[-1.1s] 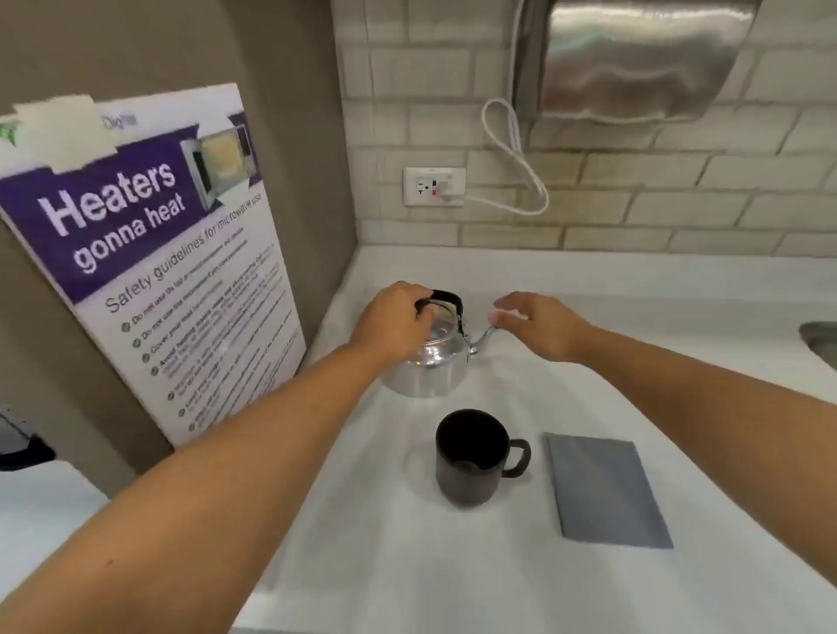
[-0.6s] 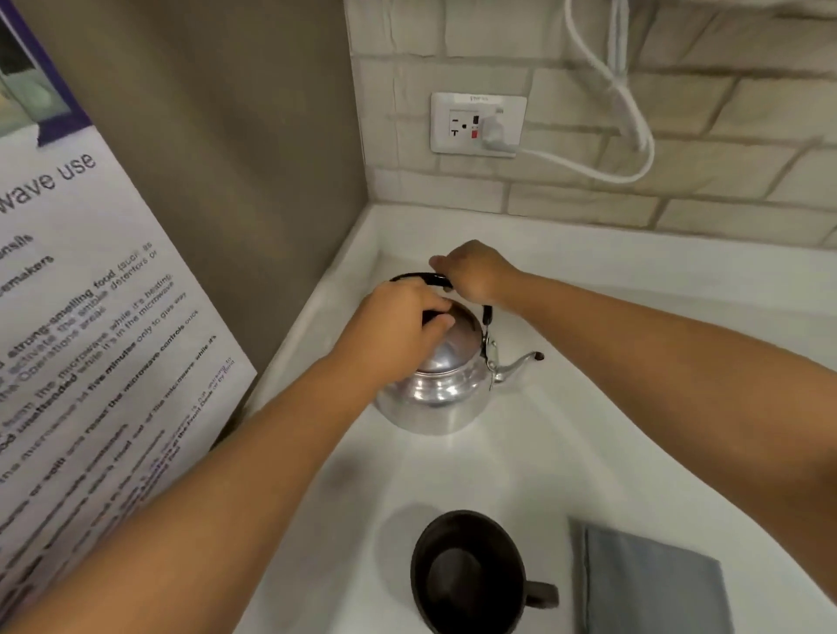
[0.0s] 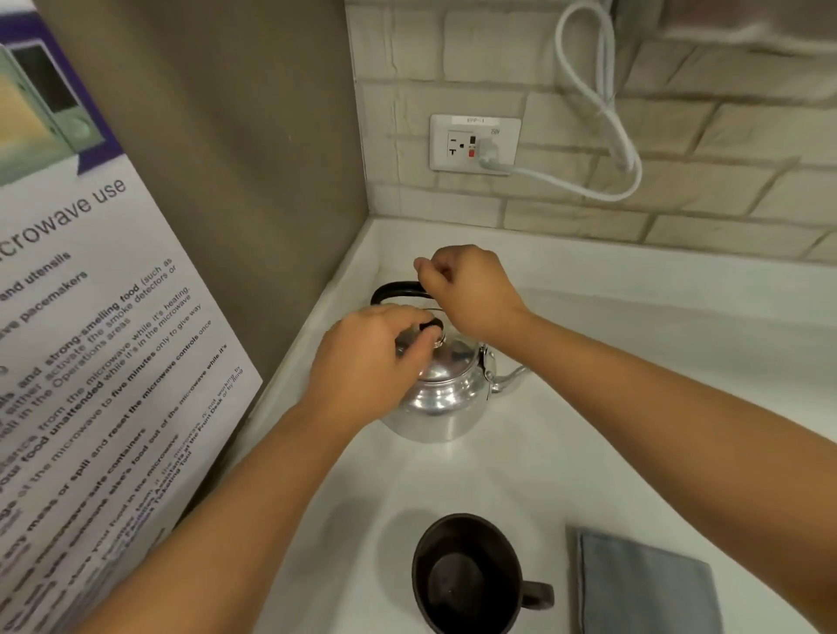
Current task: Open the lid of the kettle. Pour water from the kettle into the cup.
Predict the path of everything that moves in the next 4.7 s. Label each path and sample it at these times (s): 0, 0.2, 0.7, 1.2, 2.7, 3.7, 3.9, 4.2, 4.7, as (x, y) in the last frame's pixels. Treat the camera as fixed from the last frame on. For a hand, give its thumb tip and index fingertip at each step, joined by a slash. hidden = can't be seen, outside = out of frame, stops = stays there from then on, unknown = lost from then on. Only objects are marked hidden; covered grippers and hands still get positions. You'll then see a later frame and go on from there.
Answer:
silver kettle with black handle: (438, 376) (427, 373) (374, 414) (316, 545) outside (373, 598) (366, 614) (373, 607) (388, 540)
dark brown mug: (467, 579) (467, 579) (467, 579) (465, 579) outside outside outside outside outside
left hand: (433, 326)/(435, 315) (370, 243)/(371, 262) (313, 242)/(292, 296) (225, 312)/(164, 393) (482, 485)/(406, 594) (541, 459)/(449, 544) (489, 466)/(402, 580) (405, 462)/(330, 577) (307, 342)/(247, 411)
right hand: (420, 258)/(444, 295) (417, 253)/(435, 288) (438, 251)/(438, 260) (536, 566)/(526, 621) outside outside outside outside (653, 632)/outside

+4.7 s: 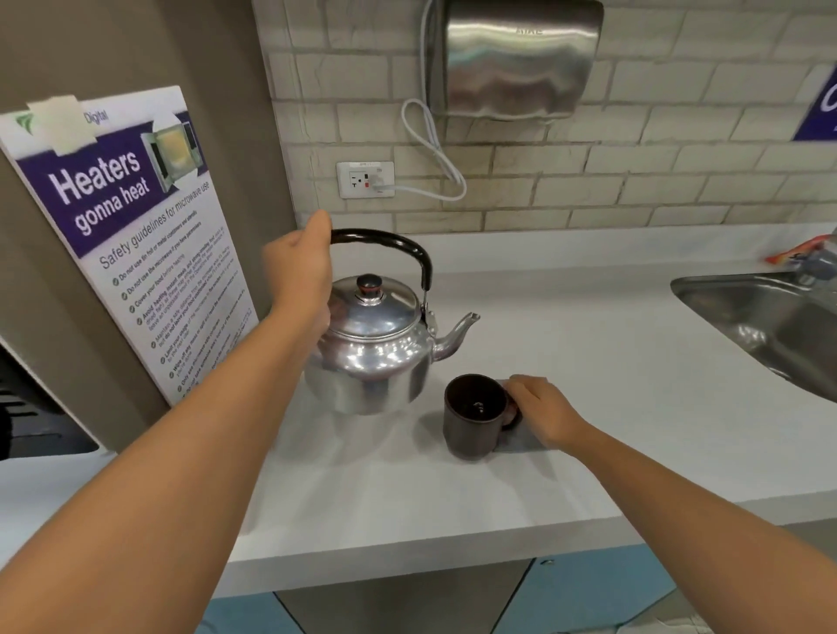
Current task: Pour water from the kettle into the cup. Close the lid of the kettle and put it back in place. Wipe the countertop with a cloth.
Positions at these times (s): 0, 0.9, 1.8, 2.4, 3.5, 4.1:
silver kettle with black handle: (370, 344) (364, 324) (366, 340) (378, 323) (370, 319) (370, 319)
gray folded cloth: (534, 405) (534, 405) (534, 405) (534, 405) (476, 344) (550, 410)
left hand: (327, 225)/(311, 246) (331, 251)/(325, 262) (343, 266)/(339, 289) (360, 261)/(350, 261) (416, 405)/(402, 378) (416, 407)/(401, 382)
right hand: (510, 384)/(514, 409) (381, 257)/(393, 273) (384, 268)/(392, 285) (447, 291)/(439, 297) (459, 357)/(450, 332) (530, 426)/(521, 388)

